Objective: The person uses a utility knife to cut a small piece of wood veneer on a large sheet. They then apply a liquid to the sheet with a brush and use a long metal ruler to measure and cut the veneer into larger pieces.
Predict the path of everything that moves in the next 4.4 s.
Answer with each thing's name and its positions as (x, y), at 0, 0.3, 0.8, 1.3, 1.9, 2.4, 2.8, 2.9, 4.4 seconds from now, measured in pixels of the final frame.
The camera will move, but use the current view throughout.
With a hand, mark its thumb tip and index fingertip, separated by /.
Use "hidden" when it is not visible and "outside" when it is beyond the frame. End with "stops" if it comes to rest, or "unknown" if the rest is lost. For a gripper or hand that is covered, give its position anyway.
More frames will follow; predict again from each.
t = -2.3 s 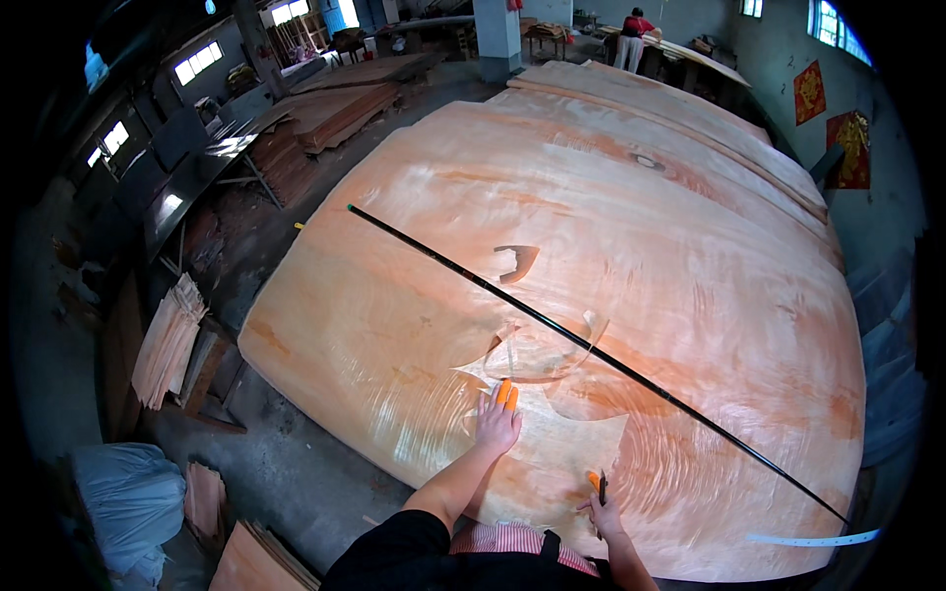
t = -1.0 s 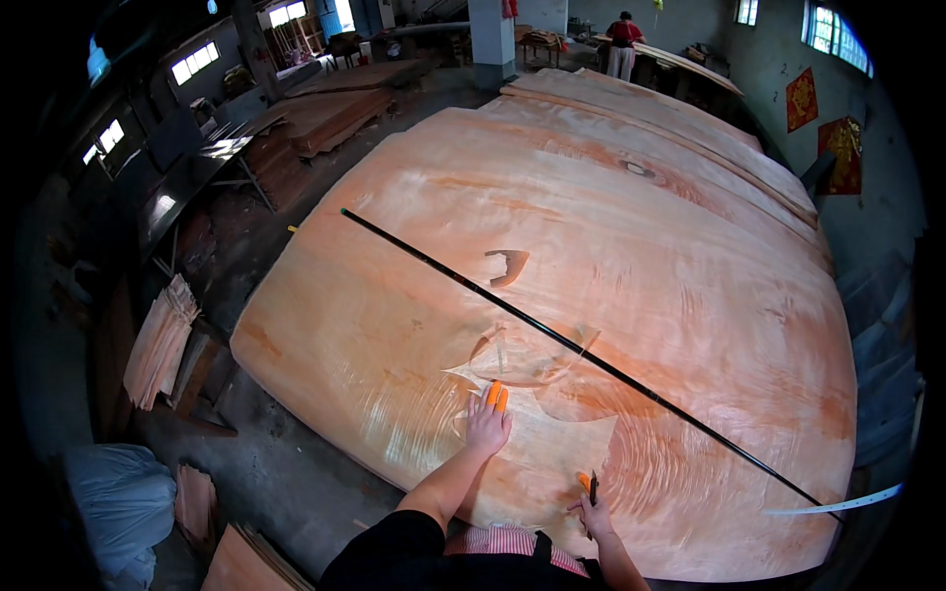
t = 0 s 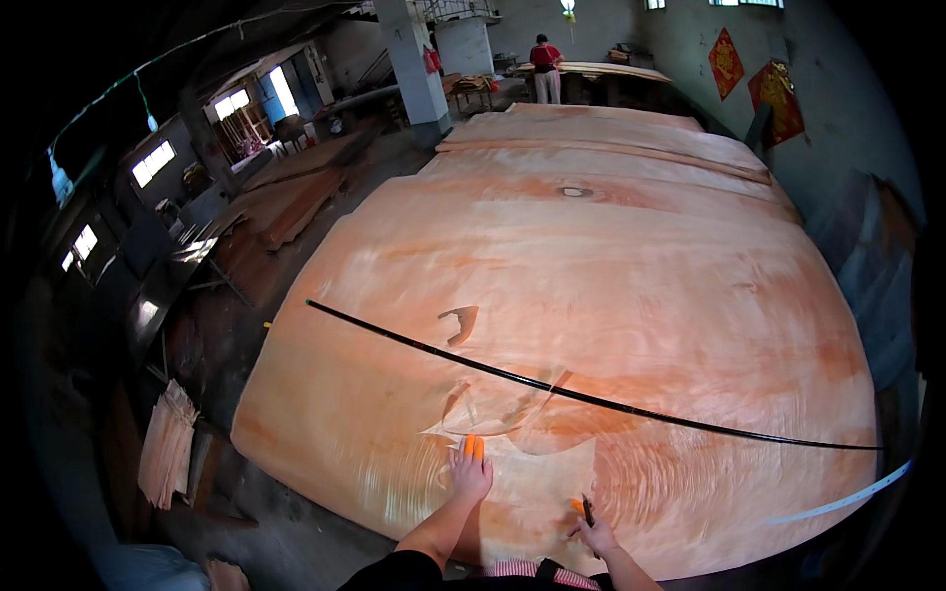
black utility knife: (588, 513) (585, 515) (591, 512) (539, 509) (507, 474) (514, 492) (522, 503) (522, 502) (594, 474)
right hand: (580, 521)/(574, 533) (579, 522)/(572, 529) (584, 518)/(582, 526) (544, 521)/(545, 523) (512, 489)/(515, 493) (517, 510)/(524, 509) (529, 517)/(536, 524) (530, 517)/(536, 523) (602, 481)/(601, 480)

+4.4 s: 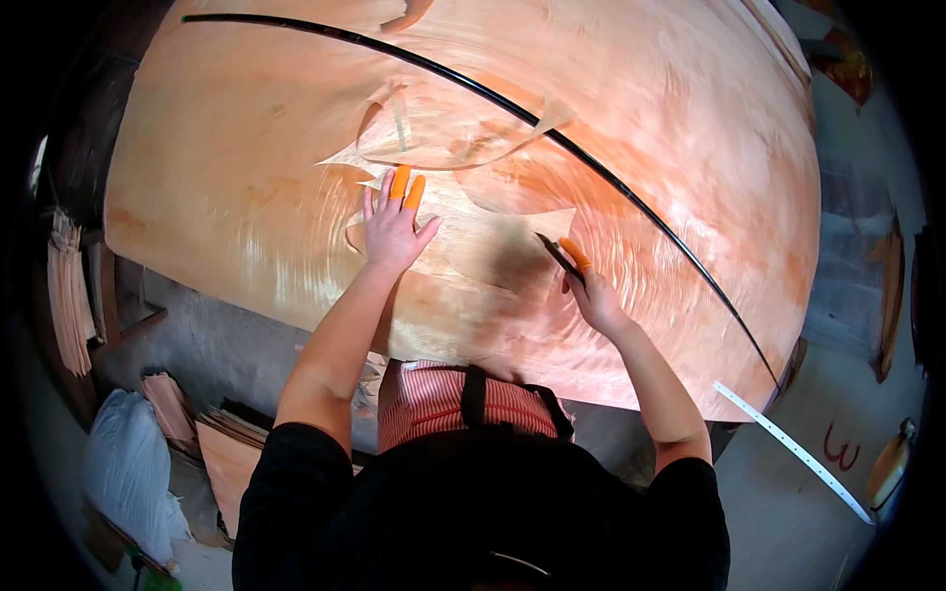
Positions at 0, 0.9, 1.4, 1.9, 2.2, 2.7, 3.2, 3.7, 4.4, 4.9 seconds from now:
black utility knife: (562, 260) (511, 221) (549, 236) (543, 235) (547, 268) (567, 292) (502, 284) (511, 297) (503, 284) (502, 282)
pale jagged veneer piece: (470, 239) (466, 241) (473, 239) (485, 247) stops
left hand: (438, 219)/(421, 182) (444, 224)/(422, 181) (443, 222)/(420, 179) (470, 240)/(477, 211) (470, 241)/(477, 212) (471, 241)/(477, 212) (469, 242)/(477, 213) (469, 242)/(478, 212) (481, 256)/(479, 212) unknown
right hand: (572, 275)/(567, 271) (539, 233)/(530, 229) (575, 252)/(562, 243) (569, 252)/(557, 239) (560, 290)/(562, 282) (580, 317)/(578, 316) (532, 292)/(530, 289) (547, 310)/(539, 305) (535, 293)/(533, 292) (528, 290)/(529, 291)

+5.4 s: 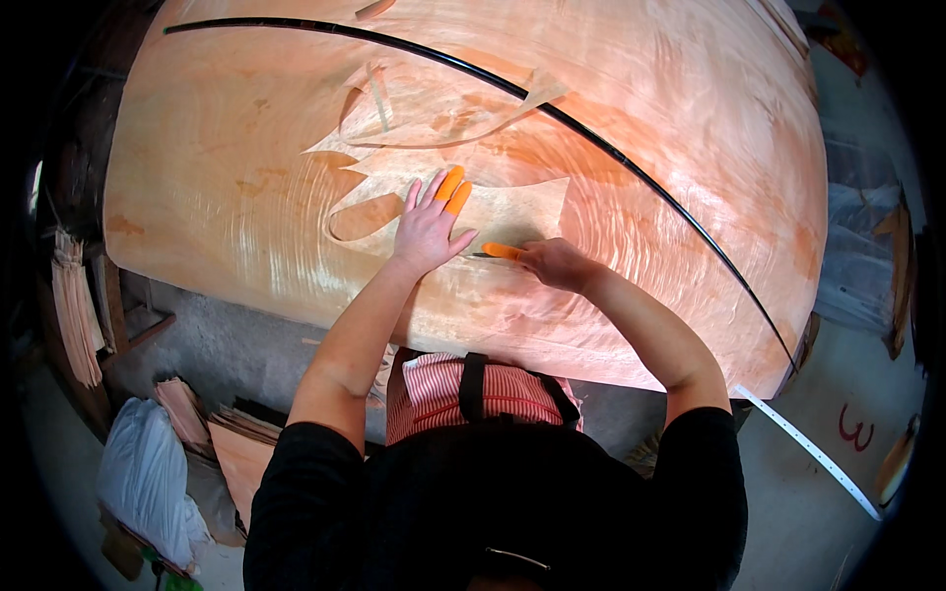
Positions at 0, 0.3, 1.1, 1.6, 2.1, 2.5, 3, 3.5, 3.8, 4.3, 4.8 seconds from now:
black utility knife: (497, 257) (495, 257) (573, 235) (566, 223) (559, 201) (582, 230) (513, 275) (351, 387) (397, 407) (809, 460) (783, 443)
pale jagged veneer piece: (479, 220) (475, 222) (463, 226) (465, 223) (452, 182) (427, 176) (420, 158) (369, 143) (242, 284) (279, 316) (279, 316)
thin curved veneer offcut: (421, 136) (421, 136) (421, 136) (421, 136) (421, 136) (421, 136) (421, 136) (375, 134) (278, 218) hidden hidden
pointed veneer offcut: hidden hidden hidden hidden hidden (514, 260) (485, 262) (345, 327) (296, 354) hidden hidden
long white perforated tape: (813, 451) (813, 451) (813, 451) (813, 451) (813, 451) (813, 451) (813, 451) (813, 451) (813, 451) (813, 451) (823, 510)
right hand: (524, 263)/(522, 264) (528, 265)/(526, 265) (609, 234)/(579, 232) (568, 245)/(576, 232) (562, 214)/(570, 208) (575, 241)/(586, 239) (507, 288)/(524, 285) (378, 394)/(393, 382) (427, 414)/(427, 404) (815, 445)/(827, 432) (797, 435)/(803, 413)

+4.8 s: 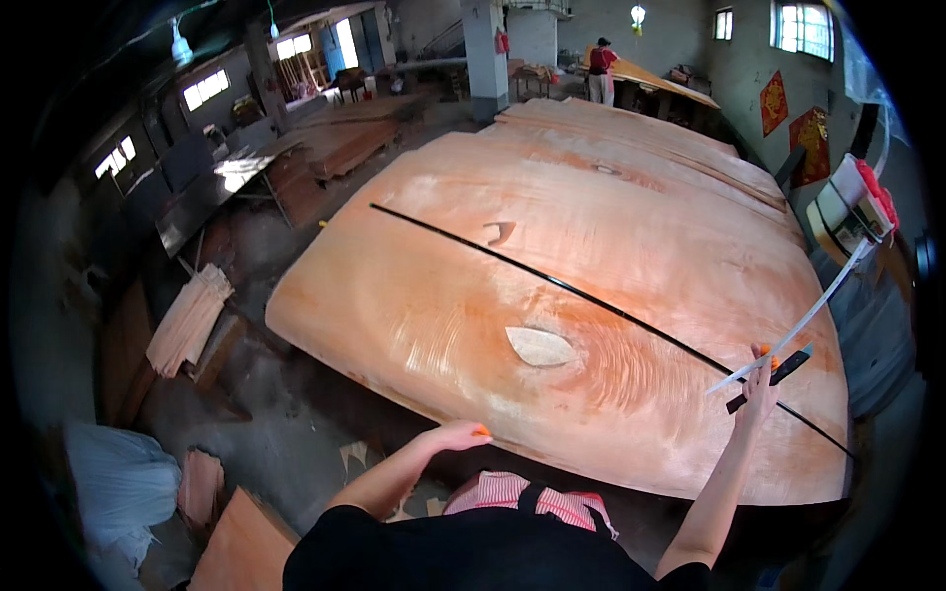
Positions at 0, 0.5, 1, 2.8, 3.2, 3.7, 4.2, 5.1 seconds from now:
black utility knife: (772, 380) (735, 378) (639, 430) (608, 388) (590, 388) (602, 388) (561, 351) (572, 371)
long white perforated tape: (798, 325) (789, 314) (761, 317) (705, 273) stops
short white tape strip: hidden hidden hidden (586, 382) (575, 378) (590, 392) (546, 344) (557, 368)
left hand: (490, 441)/(487, 436) (687, 356)/(687, 335) (717, 351)/(709, 352) (562, 393)/(566, 365) (564, 394)/(570, 363) (563, 394)/(575, 370) (535, 369)/(534, 346) (527, 367)/(533, 353)
right hand: (769, 358)/(765, 348) (737, 361)/(728, 359) (661, 392)/(654, 401) (590, 390)/(587, 400) (575, 388)/(577, 398) (599, 397)/(600, 406) (549, 352)/(548, 360) (562, 375)/(558, 383)

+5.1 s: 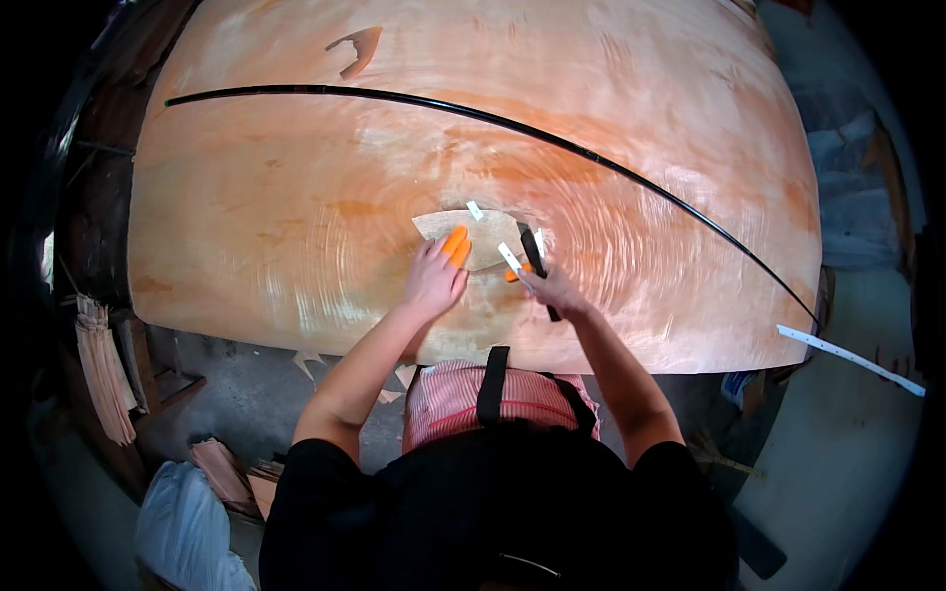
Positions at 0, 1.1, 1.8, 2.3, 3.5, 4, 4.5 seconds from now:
black utility knife: (534, 260) (506, 287) (447, 222) (447, 223) (443, 189) (442, 226) (443, 234)
short white tape strip: (510, 259) (492, 290) (424, 225) (427, 228) (421, 202) (422, 232) (426, 236)
left hand: (465, 271)/(467, 245) (467, 299)/(478, 281) (427, 262)/(416, 237) (417, 250)/(413, 225) (423, 261)/(417, 232) (422, 254)/(406, 226) (409, 254)/(412, 233)
right hand: (521, 272)/(516, 281) (503, 306)/(506, 311) (434, 234)/(437, 246) (434, 235)/(435, 243) (429, 199)/(430, 211) (428, 234)/(428, 246) (428, 249)/(435, 256)

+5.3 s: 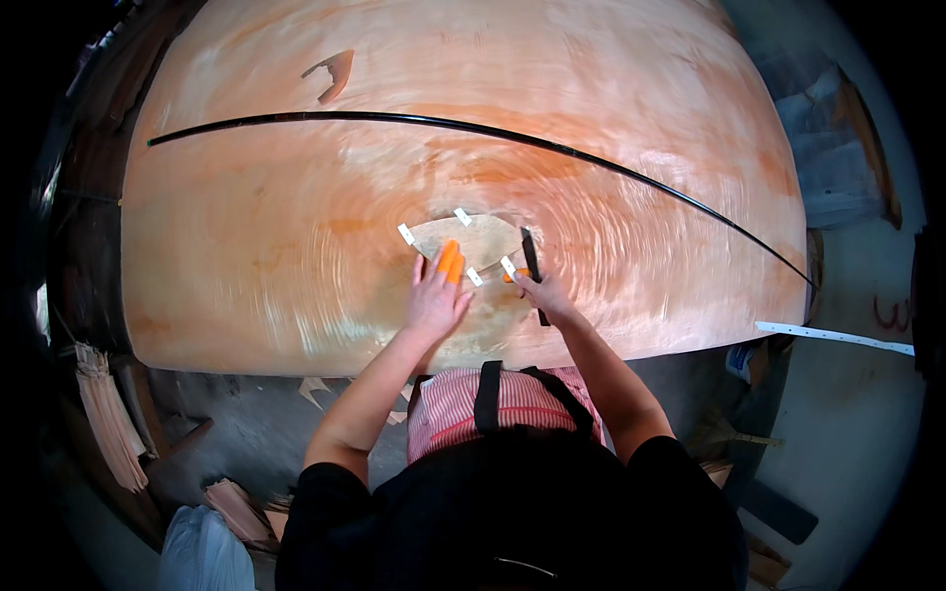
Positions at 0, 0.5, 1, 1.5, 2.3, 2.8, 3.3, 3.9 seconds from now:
black utility knife: (532, 266) (529, 273) (567, 299) (563, 297) (537, 334) (487, 336) (463, 318) hidden
large veneer sheet: (461, 160) (461, 160) (461, 160) (461, 160) (412, 168) (390, 162) (386, 155) (401, 169)
reddish-brown veneer scrap: hidden hidden hidden hidden hidden (454, 265) (430, 285) (406, 415)
left hand: (470, 294)/(459, 258) (502, 308)/(495, 271) (509, 330)/(510, 292) (396, 381)/(405, 390) (336, 369)/(343, 354) (256, 257)/(260, 234) (239, 246)/(251, 222) (241, 285)/(245, 257)
right hand: (517, 275)/(516, 282) (514, 278)/(513, 294) (555, 301)/(553, 317) (554, 300)/(550, 316) (524, 337)/(512, 338) (507, 335)/(482, 318) (487, 336)/(485, 325) (457, 250)/(451, 225)

